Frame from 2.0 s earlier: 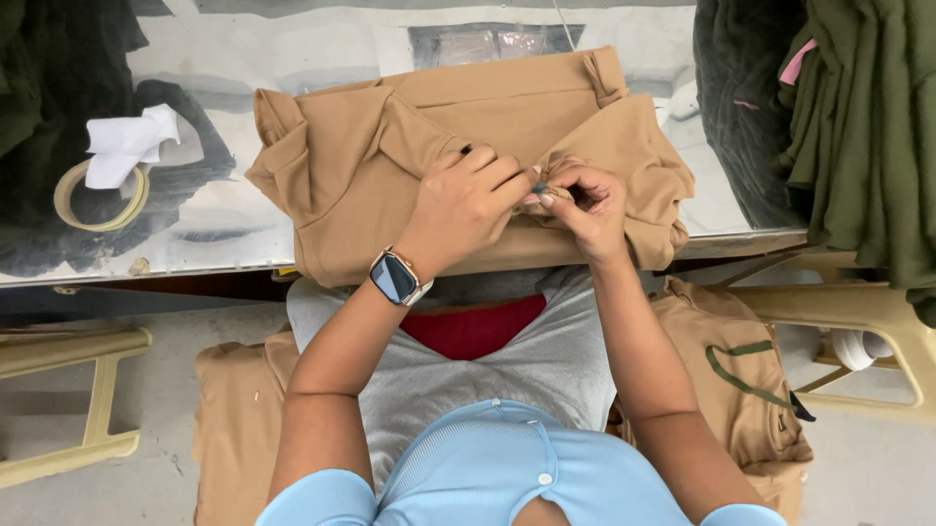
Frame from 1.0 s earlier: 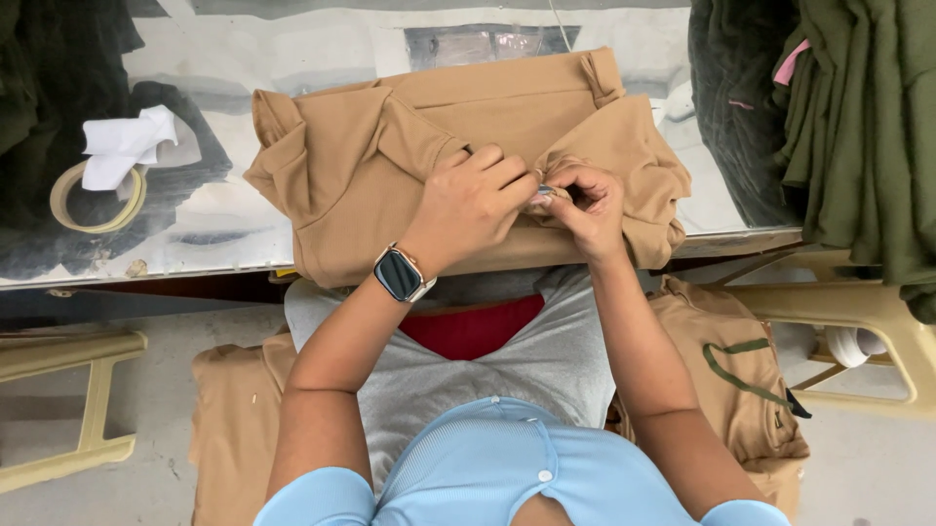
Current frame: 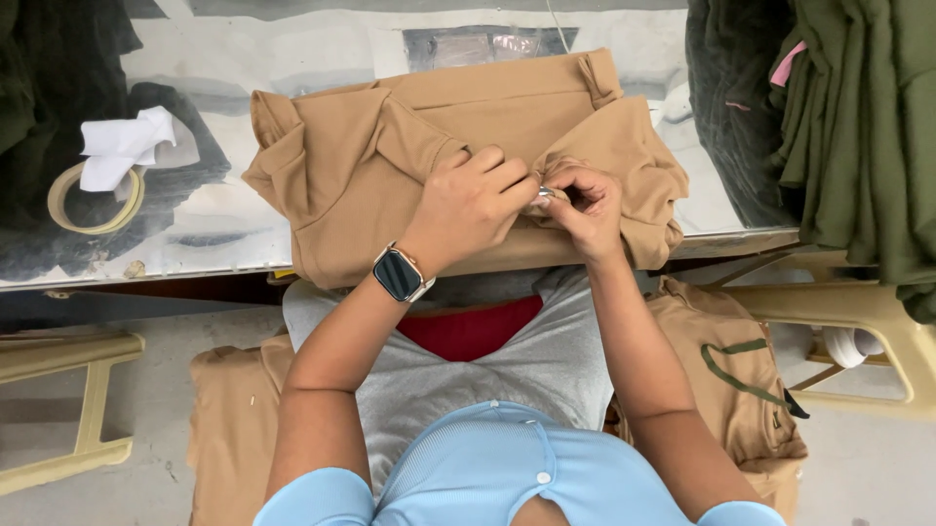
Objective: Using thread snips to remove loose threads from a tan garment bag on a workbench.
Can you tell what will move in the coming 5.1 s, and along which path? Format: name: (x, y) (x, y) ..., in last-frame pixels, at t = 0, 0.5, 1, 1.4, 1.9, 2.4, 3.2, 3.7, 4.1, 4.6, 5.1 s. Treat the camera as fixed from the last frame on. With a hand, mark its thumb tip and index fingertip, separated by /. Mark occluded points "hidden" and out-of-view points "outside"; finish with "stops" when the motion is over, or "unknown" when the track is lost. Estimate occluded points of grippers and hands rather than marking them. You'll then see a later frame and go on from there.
black thread snips: (541, 191) (536, 198) (491, 187) (512, 224) (499, 192) (489, 198) (507, 219) (512, 219) (523, 221) (522, 220) (512, 215)
left hand: (530, 190)/(526, 193) (542, 199)/(550, 189) (527, 195)/(514, 190) (524, 202)/(526, 211) (537, 205)/(528, 197) (522, 189)/(516, 204) (513, 232)/(513, 211) (508, 191)/(506, 214) (518, 201)/(525, 215) (513, 191)/(513, 211) (517, 227)/(507, 198)
right hand: (532, 197)/(542, 198) (531, 197)/(539, 194) (533, 191)/(539, 170) (583, 181)/(575, 194) (544, 206)/(568, 168) (542, 223)/(556, 172) (527, 240)/(537, 231) (528, 243)/(533, 239) (525, 243)/(544, 241) (530, 242)/(537, 239) (532, 237)/(539, 228)

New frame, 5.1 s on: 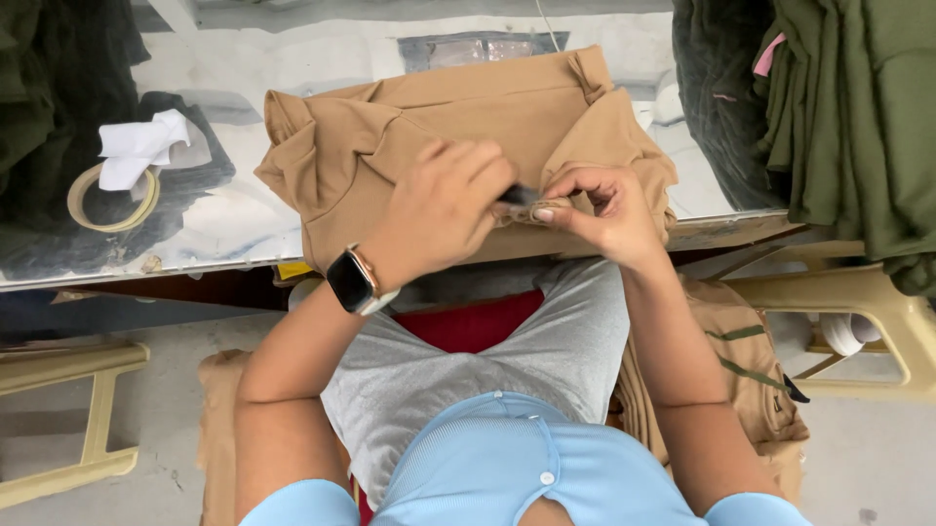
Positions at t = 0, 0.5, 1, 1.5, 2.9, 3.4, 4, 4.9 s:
black thread snips: (516, 194) (523, 200) (529, 199) (536, 198) (533, 197) (536, 198) (540, 196) (504, 204)
left hand: (521, 206)/(511, 179) (525, 210)/(513, 190) (531, 205)/(521, 186) (532, 202)/(530, 179) (535, 204)/(530, 181) (537, 201)/(535, 181) (543, 204)/(535, 177) (549, 213)/(530, 200)
right hand: (535, 217)/(541, 209) (537, 216)/(543, 206) (537, 217)/(543, 207) (536, 217)/(544, 207) (537, 216)/(547, 208) (536, 218)/(545, 208) (537, 217)/(548, 203) (544, 216)/(556, 178)

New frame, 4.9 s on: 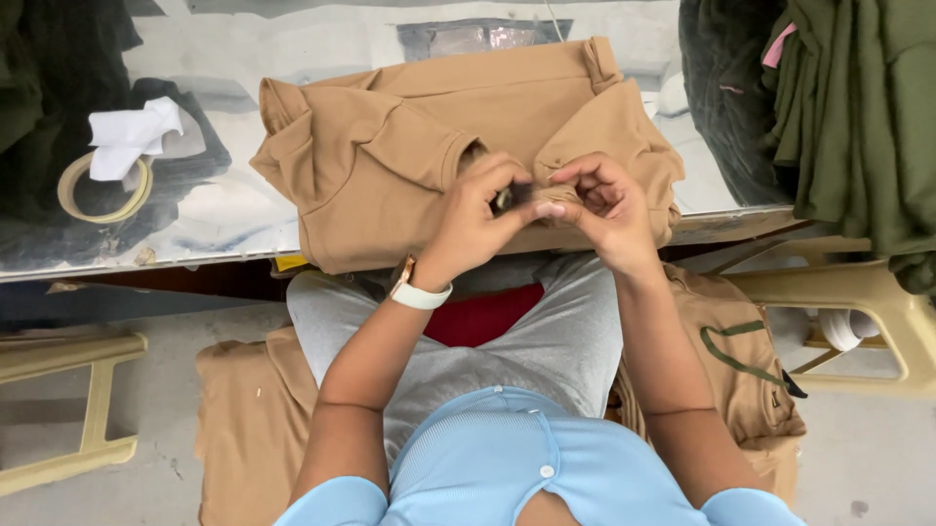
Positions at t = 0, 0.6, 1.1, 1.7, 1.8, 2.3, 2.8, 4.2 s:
black thread snips: (505, 197) (505, 200) (501, 210) (509, 209) (527, 221) (515, 196) (522, 201) (532, 205)
left hand: (550, 207)/(531, 193) (533, 192)/(525, 207) (532, 208)/(523, 215) (519, 184)/(518, 191) (528, 202)/(530, 204) (517, 213)/(503, 186) (518, 204)/(506, 192) (527, 203)/(515, 190)
right hand: (545, 210)/(558, 172) (550, 215)/(553, 177) (533, 215)/(534, 201) (534, 226)/(543, 221) (536, 222)/(546, 217) (534, 230)/(543, 224) (532, 232)/(539, 224) (526, 233)/(535, 223)

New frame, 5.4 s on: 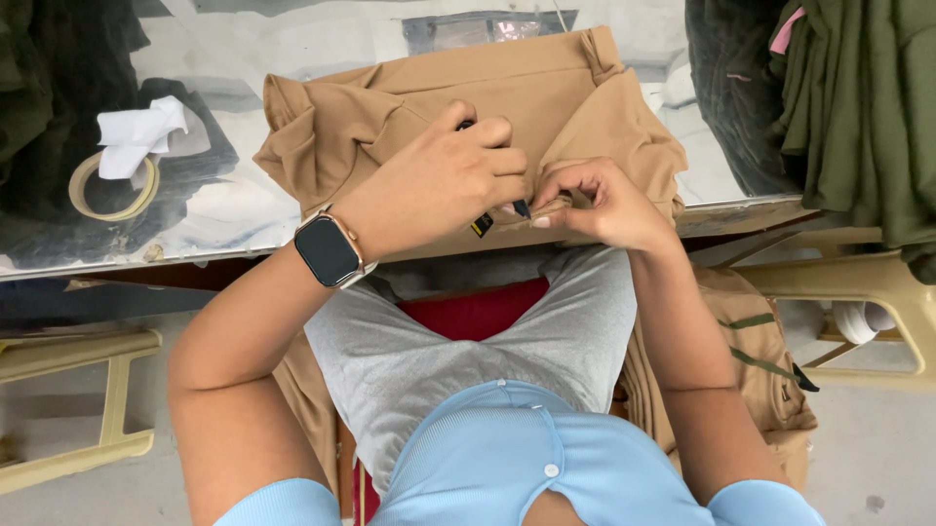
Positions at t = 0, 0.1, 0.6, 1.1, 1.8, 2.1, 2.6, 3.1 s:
black thread snips: (519, 206) (524, 206) (496, 206) (504, 229) (477, 202) (476, 205) (491, 192) (515, 197)
left hand: (515, 204)/(497, 191) (518, 209)/(507, 189) (522, 205)/(505, 203) (518, 201)/(505, 218) (511, 196)/(492, 199) (512, 194)/(494, 201) (522, 194)/(504, 190) (524, 207)/(512, 181)
right hand: (531, 228)/(535, 216) (531, 227)/(536, 215) (537, 218)/(542, 176) (600, 172)/(545, 146) (561, 195)/(553, 164) (533, 209)/(541, 178) (528, 213)/(540, 207) (530, 208)/(537, 199)

